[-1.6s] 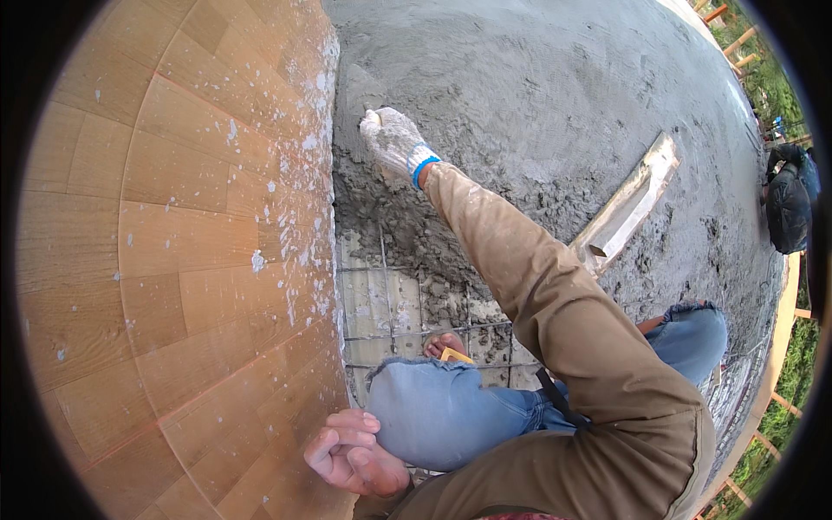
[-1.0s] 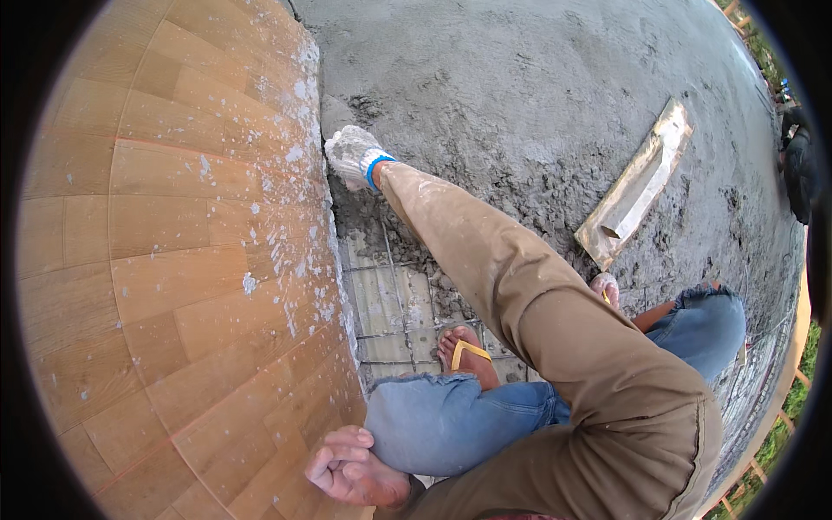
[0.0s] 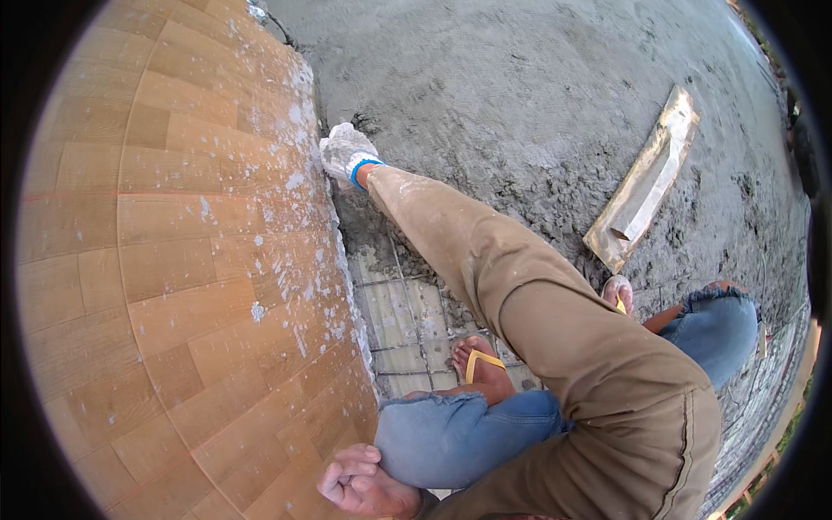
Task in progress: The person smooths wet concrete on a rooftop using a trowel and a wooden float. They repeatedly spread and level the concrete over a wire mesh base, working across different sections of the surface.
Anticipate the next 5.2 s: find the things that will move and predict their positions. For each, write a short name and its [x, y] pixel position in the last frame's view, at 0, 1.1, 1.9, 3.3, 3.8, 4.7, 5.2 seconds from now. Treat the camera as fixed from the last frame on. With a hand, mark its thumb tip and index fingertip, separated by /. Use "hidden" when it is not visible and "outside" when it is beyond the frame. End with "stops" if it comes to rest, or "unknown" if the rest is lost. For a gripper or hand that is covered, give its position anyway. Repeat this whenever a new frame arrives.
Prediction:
metal trowel with wooden handle: [325, 134] [317, 120] [323, 157] [400, 228] [383, 208] [336, 154] [346, 171]
left hand: [360, 482]/[328, 460] [349, 472]/[318, 452] [348, 473]/[320, 452] [394, 291]/[396, 276] [394, 287]/[373, 271] [369, 487]/[347, 449] [384, 497]/[351, 444]
right hand: [325, 145]/[332, 142] [314, 126]/[314, 119] [318, 167]/[318, 166] [398, 276]/[391, 261] [393, 229]/[389, 228] [344, 159]/[354, 175] [356, 176]/[366, 193]

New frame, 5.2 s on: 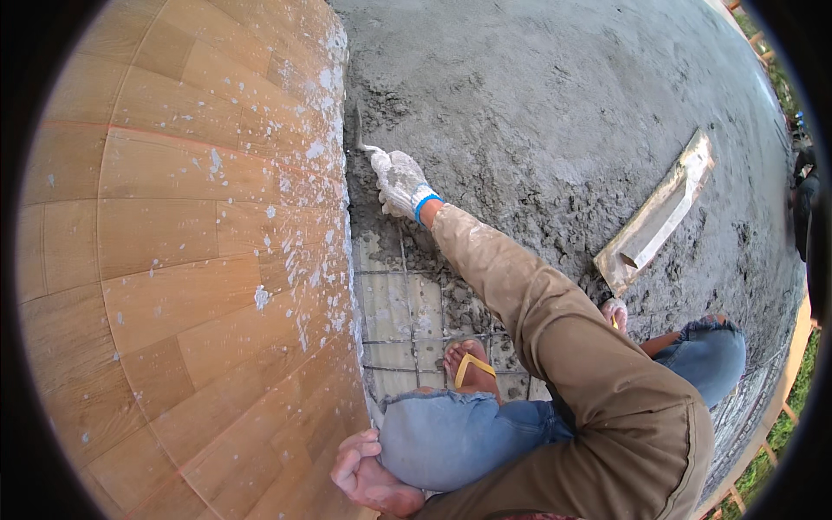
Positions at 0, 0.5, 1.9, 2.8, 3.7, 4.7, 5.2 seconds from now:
metal trowel with wooden handle: [365, 148] [399, 170] [379, 308] [388, 314] [383, 319] [380, 321] [388, 310]
long wooden float: [659, 214] [659, 214] [393, 149] [432, 150] [385, 129] [373, 90] [402, 78]
left hand: [389, 508]/[351, 449] [335, 402]/[345, 358] [414, 361]/[389, 349] [414, 372]/[394, 358] [419, 370]/[400, 356] [416, 358]/[397, 344] [416, 350]/[398, 335]
right hand: [376, 156]/[382, 175] [411, 186]/[412, 189] [383, 117]/[390, 84] [436, 141]/[431, 106] [373, 113]/[380, 94] [378, 43]/[382, 35] [392, 48]/[396, 38]

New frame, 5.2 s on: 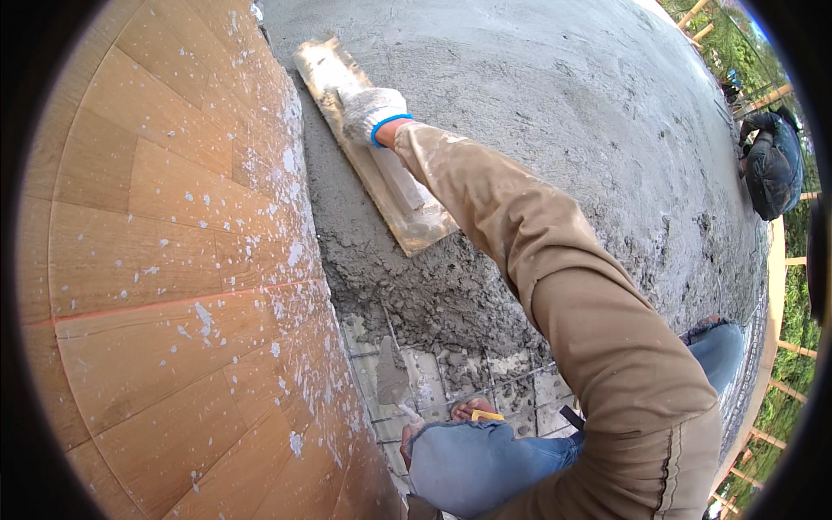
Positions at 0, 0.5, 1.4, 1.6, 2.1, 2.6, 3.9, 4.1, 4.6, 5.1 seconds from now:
metal trowel with wooden handle: [394, 387] [389, 375] [371, 338] [392, 319] [422, 298] [414, 323] [409, 357] [414, 359] [406, 389] [405, 410]
long wooden float: [372, 143] [500, 116] [676, 206] [679, 214] [597, 135] [654, 146] [533, 119] [584, 102] [651, 138] [638, 132]
left hand: [432, 420]/[409, 409] [430, 418]/[406, 407] [399, 418]/[362, 406] [423, 408]/[392, 398] [454, 386]/[397, 359] [446, 398]/[388, 383] [445, 434]/[408, 430] [445, 434]/[410, 430] [444, 462]/[404, 462] [450, 481]/[403, 482]
right hand: [356, 108]/[358, 94] [489, 78]/[493, 72] [677, 194]/[687, 182] [677, 211]/[693, 208] [604, 138]/[603, 116] [663, 156]/[668, 138] [544, 123]/[533, 91] [595, 115]/[593, 87] [653, 147]/[665, 130] [639, 130]/[655, 119]

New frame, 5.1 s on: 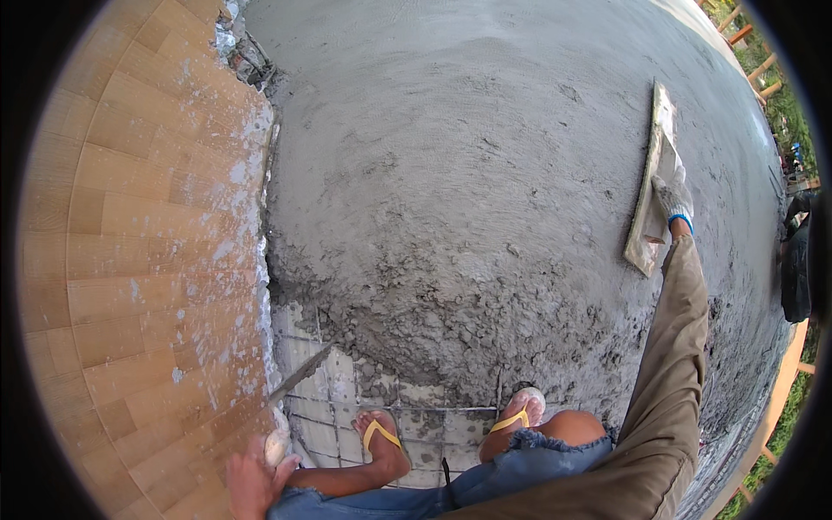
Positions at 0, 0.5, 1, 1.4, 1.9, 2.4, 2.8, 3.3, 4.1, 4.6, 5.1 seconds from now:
metal trowel with wooden handle: [286, 393] [284, 411] [279, 390] [306, 371] [306, 366] [332, 353] [355, 345] [363, 342] [382, 343] [278, 365] [333, 456]
long wooden float: [658, 179] [398, 119] [442, 233] [636, 219] [666, 361] [622, 452] [641, 439] [635, 410] [637, 424] [577, 515] outside
left hand: [296, 463]/[262, 444] [303, 482]/[270, 458] [302, 462]/[272, 446] [312, 442]/[285, 422] [306, 436]/[286, 415] [317, 421]/[296, 391] [324, 419]/[313, 386] [329, 413]/[314, 387] [348, 405]/[339, 374] [288, 428]/[267, 382] outside/[253, 498]
right hand: [658, 178]/[682, 168] [414, 118]/[410, 82] [478, 248]/[460, 211] [635, 239]/[659, 211] [660, 371]/[688, 369] [604, 462]/[612, 476] [636, 447]/[639, 451] [614, 430]/[608, 427] [596, 470]/[590, 476] outside outside

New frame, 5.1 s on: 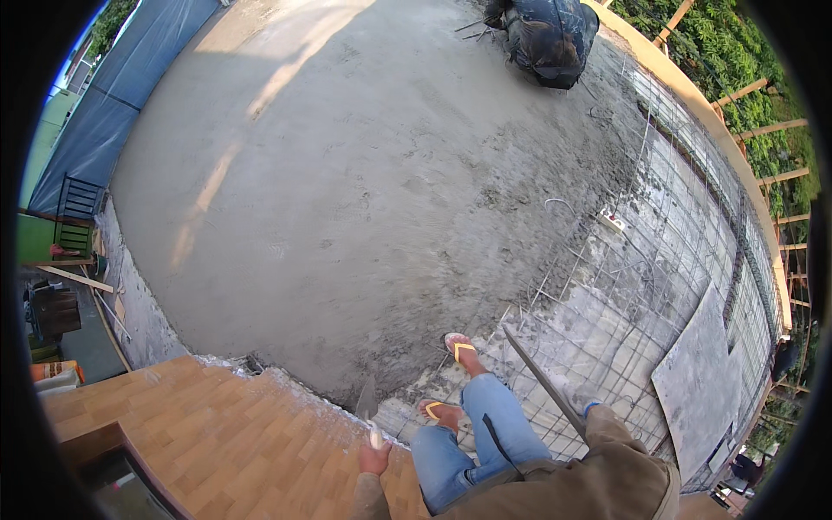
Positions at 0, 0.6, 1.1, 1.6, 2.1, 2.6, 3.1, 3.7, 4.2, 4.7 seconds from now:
metal trowel with wooden handle: [369, 413] [345, 423] [339, 431] [342, 416] [342, 400] [360, 385] [368, 366] [443, 369] [449, 362] [470, 324]
long wooden float: [546, 381] [562, 388] [553, 414] [563, 457] [517, 492] [516, 484] [543, 476] [567, 434] [583, 413] [555, 437]
left hand: [390, 445]/[375, 445] [362, 440]/[344, 437] [358, 444]/[346, 445] [356, 428]/[349, 431] [352, 415]/[343, 416] [362, 410]/[352, 404] [360, 388]/[344, 381] [439, 400]/[427, 399] [450, 393]/[424, 378] [461, 357]/[440, 344]
right hand: [566, 388]/[567, 390] [580, 398]/[581, 402] [580, 433]/[583, 436] [572, 470]/[574, 473] [525, 503]/[524, 506] [520, 499]/[516, 505] [545, 487]/[541, 488] [572, 455]/[567, 459] [581, 434]/[578, 437] [550, 461]/[544, 467]

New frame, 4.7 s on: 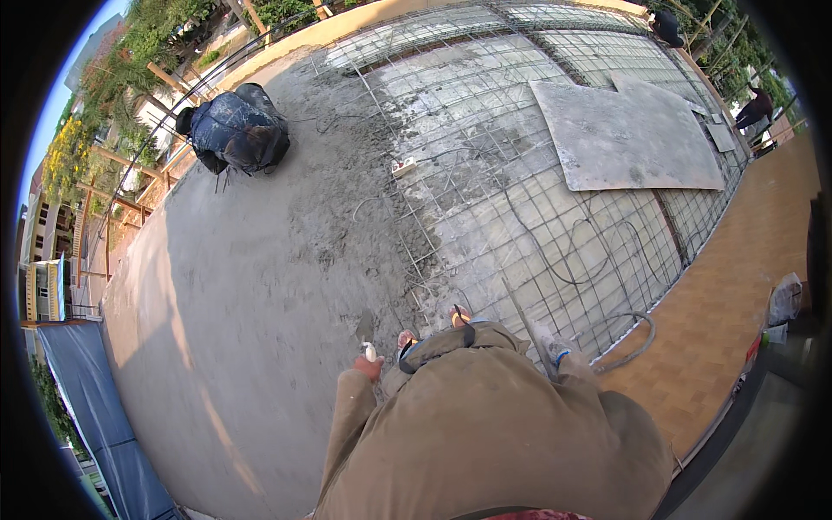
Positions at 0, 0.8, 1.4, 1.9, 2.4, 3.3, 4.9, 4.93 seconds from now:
metal trowel with wooden handle: [367, 338] [361, 336] [357, 343] [353, 348] [353, 338] [353, 320] [355, 335] [354, 334]
long wooden float: [528, 325] [528, 373] hidden hidden hidden hidden hidden hidden
left hand: [382, 359]/[369, 364] [374, 358]/[358, 361] [366, 366]/[353, 366] [362, 369]/[350, 370] [364, 362]/[352, 362] [358, 344]/[345, 344] [361, 358]/[349, 359] [362, 358]/[349, 359]
right hand: [545, 342]/[552, 348] [542, 391]/[548, 399] unknown

